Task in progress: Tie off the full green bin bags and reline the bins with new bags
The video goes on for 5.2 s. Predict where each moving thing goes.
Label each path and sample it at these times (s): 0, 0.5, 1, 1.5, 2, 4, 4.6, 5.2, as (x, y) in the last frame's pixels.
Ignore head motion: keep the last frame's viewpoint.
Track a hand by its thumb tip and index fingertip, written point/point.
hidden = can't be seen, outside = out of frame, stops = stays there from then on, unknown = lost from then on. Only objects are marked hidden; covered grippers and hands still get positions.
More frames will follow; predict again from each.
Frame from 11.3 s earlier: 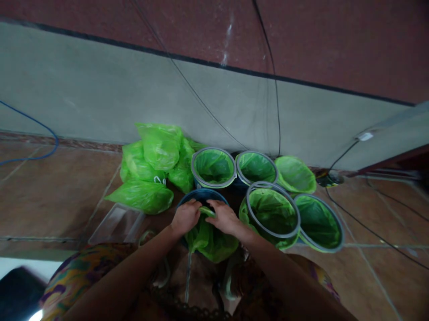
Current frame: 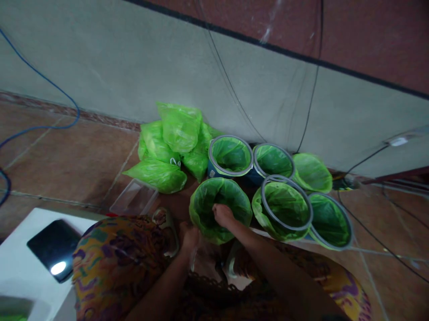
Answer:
green plastic bin bag: (220, 210) (221, 208) (215, 203) stops
dark blue bin: hidden (221, 210) (215, 205) stops
right hand: (214, 215)/(213, 214) (211, 237)/(205, 234) (197, 226)/(195, 221) (231, 236)/(226, 233) (232, 225)/(231, 228) (245, 220)/(240, 219) (240, 215)/(233, 213) (226, 237)/(219, 232)

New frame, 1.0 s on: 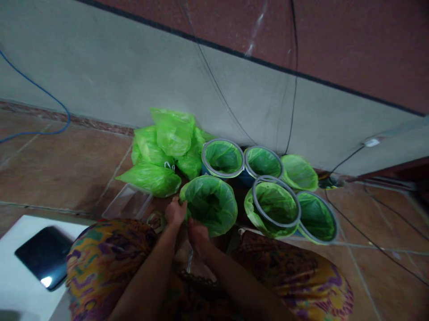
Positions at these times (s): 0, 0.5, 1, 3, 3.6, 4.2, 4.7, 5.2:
green plastic bin bag: (209, 204) (209, 206) (209, 204) (209, 205) (207, 205) (209, 205) (201, 202) (199, 201)
dark blue bin: (209, 207) (209, 209) (209, 207) (209, 207) (207, 208) (208, 208) (201, 205) (199, 204)
left hand: (187, 202)/(181, 202) (192, 234)/(198, 231) (196, 231)/(194, 231) (212, 237)/(212, 232) (201, 236)/(202, 236) (198, 236)/(199, 237) (183, 216)/(192, 207) (187, 229)/(190, 228)
right hand: (192, 228)/(190, 223) (225, 235)/(221, 233) (227, 225)/(226, 228) (238, 220)/(234, 219) (233, 215)/(227, 214) (220, 237)/(214, 233) (227, 226)/(216, 217) (217, 219)/(217, 222)

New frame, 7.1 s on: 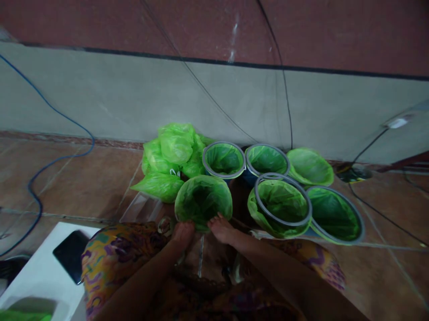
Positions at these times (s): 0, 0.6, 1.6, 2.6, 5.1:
left hand: (194, 230)/(195, 231) (205, 238)/(210, 232) (200, 239)/(206, 234) (185, 232)/(194, 217) (208, 220)/(206, 210)
right hand: (213, 231)/(208, 230) (230, 222)/(223, 218) (219, 229)/(216, 230) (227, 228)/(220, 226) (262, 200)/(258, 202)

